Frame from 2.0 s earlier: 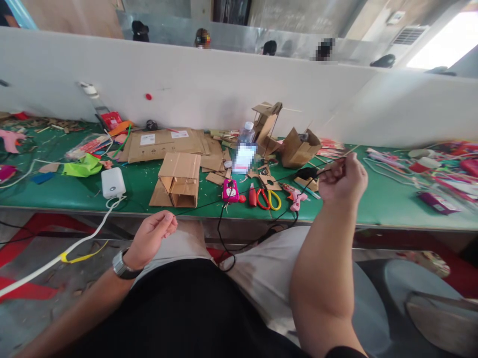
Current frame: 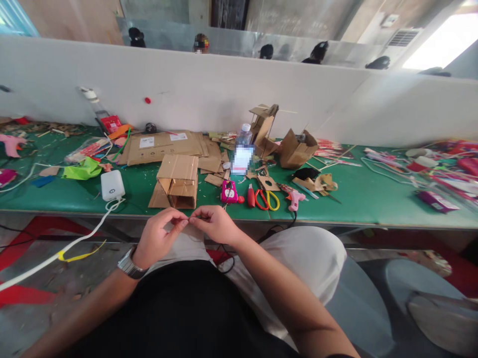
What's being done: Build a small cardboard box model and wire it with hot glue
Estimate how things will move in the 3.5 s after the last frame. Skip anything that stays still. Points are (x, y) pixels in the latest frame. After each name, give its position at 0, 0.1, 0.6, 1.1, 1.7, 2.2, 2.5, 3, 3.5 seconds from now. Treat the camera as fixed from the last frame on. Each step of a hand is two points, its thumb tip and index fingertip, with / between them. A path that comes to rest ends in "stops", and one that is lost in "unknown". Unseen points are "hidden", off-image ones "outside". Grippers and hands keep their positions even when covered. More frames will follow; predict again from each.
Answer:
left hand: (186, 221)/(186, 223) (186, 220)/(185, 223) (188, 219)/(187, 223) (185, 217)/(184, 220) (186, 217)/(185, 219) (181, 216)/(185, 209) (186, 220)/(187, 221) (186, 218)/(184, 224) (187, 215)/(186, 220)

